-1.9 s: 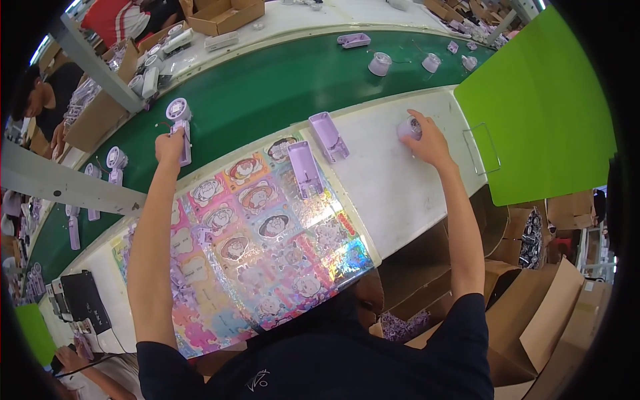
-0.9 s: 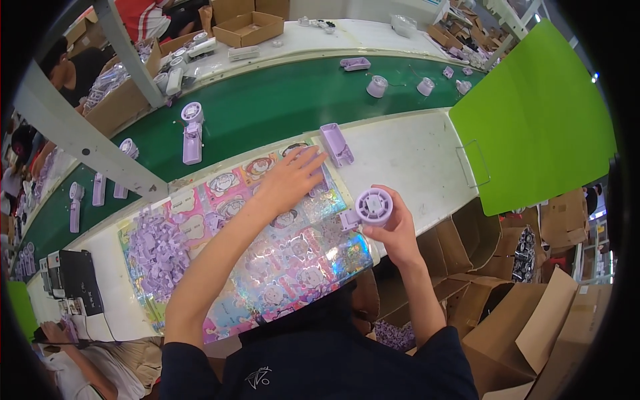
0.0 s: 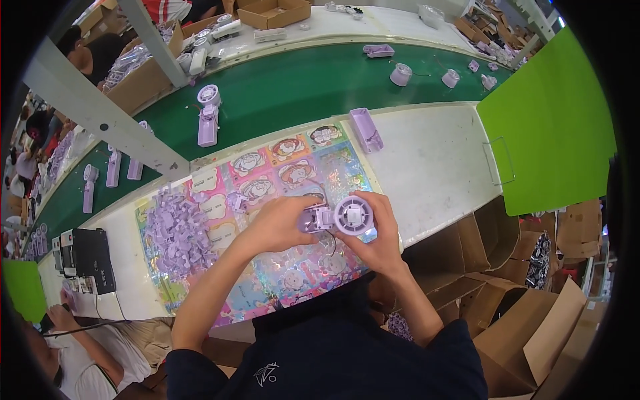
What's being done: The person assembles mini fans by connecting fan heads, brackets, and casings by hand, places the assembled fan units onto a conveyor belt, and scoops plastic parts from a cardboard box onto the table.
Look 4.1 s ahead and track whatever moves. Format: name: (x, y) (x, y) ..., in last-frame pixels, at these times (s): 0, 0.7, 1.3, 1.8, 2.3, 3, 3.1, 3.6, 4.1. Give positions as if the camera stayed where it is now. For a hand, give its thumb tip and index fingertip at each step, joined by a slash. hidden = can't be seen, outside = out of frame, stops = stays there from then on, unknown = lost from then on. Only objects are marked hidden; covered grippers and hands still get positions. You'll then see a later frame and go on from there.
round purple fan head: (353, 215) (351, 218) (352, 195) (367, 208) (371, 212) (367, 215) (364, 217) (352, 203) (260, 93)
purple handle casing: (313, 219) (307, 220) (309, 210) (314, 220) (314, 221) (311, 221) (310, 221) (308, 214) (238, 127)
left hand: (315, 241)/(318, 204) (320, 231)/(320, 205) (326, 215)/(322, 190) (327, 225)/(328, 209) (332, 225)/(337, 204) (329, 226)/(325, 193) (328, 225)/(326, 189) (323, 222)/(321, 195) (247, 113)/(241, 108)
right hand: (340, 232)/(358, 191) (345, 232)/(348, 195) (344, 217)/(358, 170) (355, 223)/(370, 181) (355, 227)/(374, 183) (355, 230)/(371, 185) (355, 230)/(368, 187) (350, 214)/(353, 173) (248, 217)/(236, 198)

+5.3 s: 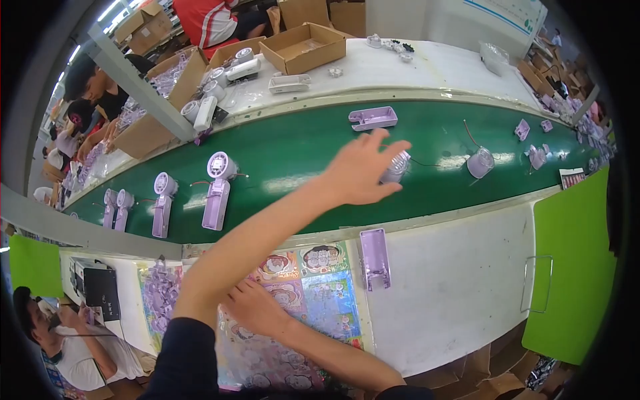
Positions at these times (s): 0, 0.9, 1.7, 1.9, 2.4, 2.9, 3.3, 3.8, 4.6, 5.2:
round purple fan head: (394, 166) (175, 323) (214, 327) (211, 330) (257, 306) (265, 302) (266, 306) (253, 322) (273, 387) (259, 382)
purple handle casing: (373, 118) (373, 118) (373, 118) (373, 118) (373, 118) (344, 121) (243, 204) (233, 328) (274, 351) (259, 347)
small purple bracket: hidden (258, 260) (248, 285) (246, 290) (287, 262) (269, 267) (274, 270) (277, 302) (283, 352) (270, 348)
left hand: (384, 177)/(397, 146) (201, 295)/(215, 278) (248, 293)/(248, 285) (240, 293)/(239, 291) (269, 198)/(266, 205) (332, 134)/(329, 105) (256, 217)/(244, 177) (254, 345)/(230, 316) (273, 356)/(275, 331) (270, 357)/(271, 333)
right hand: (234, 308)/(224, 297) (261, 267)/(261, 260) (252, 292)/(244, 274) (247, 294)/(242, 280) (288, 254)/(279, 249) (264, 269)/(265, 260) (269, 269)/(270, 263) (284, 307)/(283, 282) (301, 368)/(292, 357) (292, 367)/(277, 358)

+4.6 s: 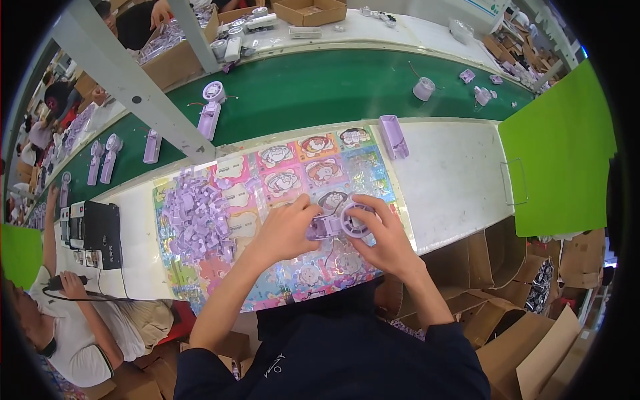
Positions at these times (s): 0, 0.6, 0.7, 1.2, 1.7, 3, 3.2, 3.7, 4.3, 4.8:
round purple fan head: (357, 219) (338, 220) (337, 218) (334, 113) (285, 74) (260, 75) stops
purple handle casing: (322, 228) (306, 224) (304, 220) (306, 128) (279, 106) (250, 107) stops
round purple fan head: (424, 89) (424, 89) (424, 89) (424, 89) (424, 89) (424, 89) (397, 88) (325, 132) (309, 184) (309, 184)
small purple bracket: (331, 226) (320, 222) (317, 219) (316, 126) hidden hidden hidden hidden hidden hidden
left hand: (315, 244)/(316, 214) (317, 238)/(314, 214) (316, 233)/(314, 211) (315, 134)/(307, 123) (278, 95)/(268, 101) (296, 197)/(293, 196) (297, 197)/(293, 196) (306, 198)/(293, 182) (282, 195)/(275, 177) (264, 199)/(304, 192)
right hand: (353, 236)/(350, 211) (345, 238)/(338, 215) (345, 237)/(337, 215) (381, 199)/(388, 186) (380, 196)/(384, 190) (405, 103)/(400, 94) (402, 89)/(397, 74) (321, 153)/(336, 124) (317, 225)/(324, 213) (312, 261)/(308, 235)

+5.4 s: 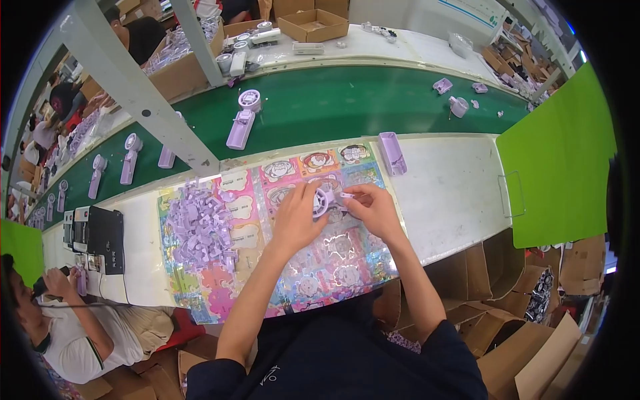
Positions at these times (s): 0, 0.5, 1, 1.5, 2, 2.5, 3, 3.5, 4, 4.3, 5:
round purple fan head: (319, 200) (319, 229) (313, 260) (318, 256) (305, 255) (356, 227) (348, 219) (349, 218) (307, 104) (299, 94) (273, 101)
purple handle casing: (392, 153) (392, 153) (392, 153) (392, 153) (304, 208) (310, 208) (316, 226) (315, 222) (298, 121) (293, 110) (265, 129)
small purple bracket: (346, 197) (335, 214) (321, 237) (324, 240) (311, 239) (318, 231) (325, 224) (325, 219) hidden hidden hidden
left hand: (326, 216)/(318, 184) (328, 236)/(319, 211) (315, 243)/(314, 239) (313, 242)/(312, 242) (297, 243)/(299, 240) (312, 232)/(312, 188) (314, 242)/(315, 210) (324, 229)/(319, 209) (301, 121)/(290, 119) (296, 111)/(285, 112) (326, 192)/(327, 187)
right hand: (345, 199)/(346, 190) (334, 218)/(332, 209) (323, 244)/(320, 229) (392, 172)/(414, 159) (323, 224)/(328, 198) (345, 241)/(357, 207) (342, 231)/(349, 198) (347, 229)/(343, 194) (386, 205)/(391, 193) (387, 204)/(390, 195) (404, 242)/(406, 237)

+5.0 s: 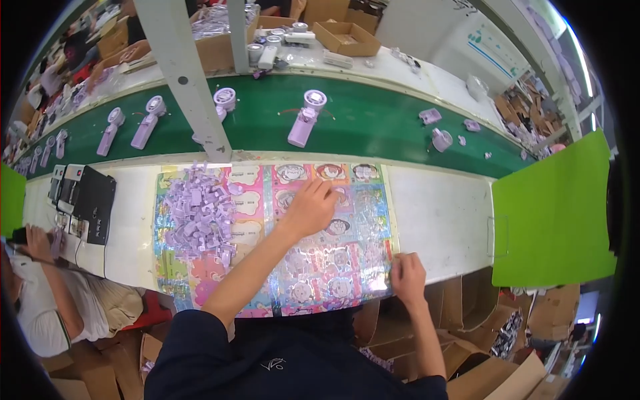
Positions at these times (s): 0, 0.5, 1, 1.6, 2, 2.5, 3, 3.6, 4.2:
left hand: (333, 202)/(335, 197) (340, 204)/(349, 204) (337, 204)/(339, 209) (315, 241)/(325, 240) (318, 239)/(326, 244) (343, 263)/(351, 270) (343, 316)/(346, 315) (351, 322)/(351, 318) (349, 378)/(353, 378)
right hand: (395, 261)/(398, 256) (412, 245)/(415, 253) (410, 247)/(412, 254) (407, 268)/(410, 273) (408, 268)/(412, 273) (382, 286)/(383, 290) (299, 375)/(302, 375) (267, 330)/(270, 334) (358, 387)/(361, 387)

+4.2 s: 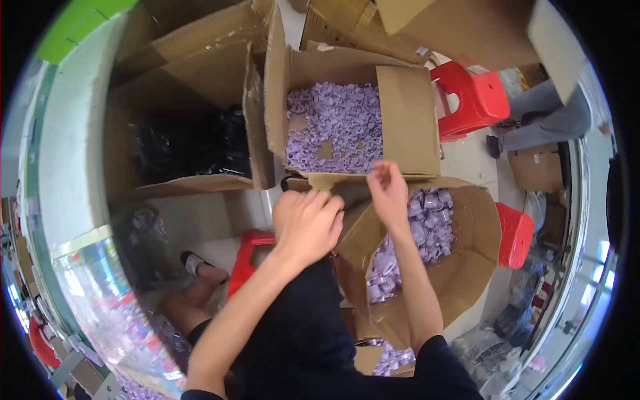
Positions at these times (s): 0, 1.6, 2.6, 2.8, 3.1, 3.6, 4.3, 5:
handful of small purple plastic parts: hidden (334, 156) (331, 127) (350, 117) (382, 47) (101, 353) (136, 365) (139, 369)
left hand: (332, 213)/(331, 207) (332, 130)/(319, 135) (325, 106)/(319, 109) (338, 99)/(330, 97) (364, 36)/(342, 17) (99, 390)/(92, 383) (131, 391)/(125, 394) (138, 397)/(132, 399)
right hand: (367, 174)/(370, 167) (334, 136)/(346, 133) (334, 112)/(332, 113) (351, 107)/(353, 102) (373, 70)/(364, 53) (107, 387)/(80, 357) (142, 385)/(121, 382) (133, 380)/(116, 372)

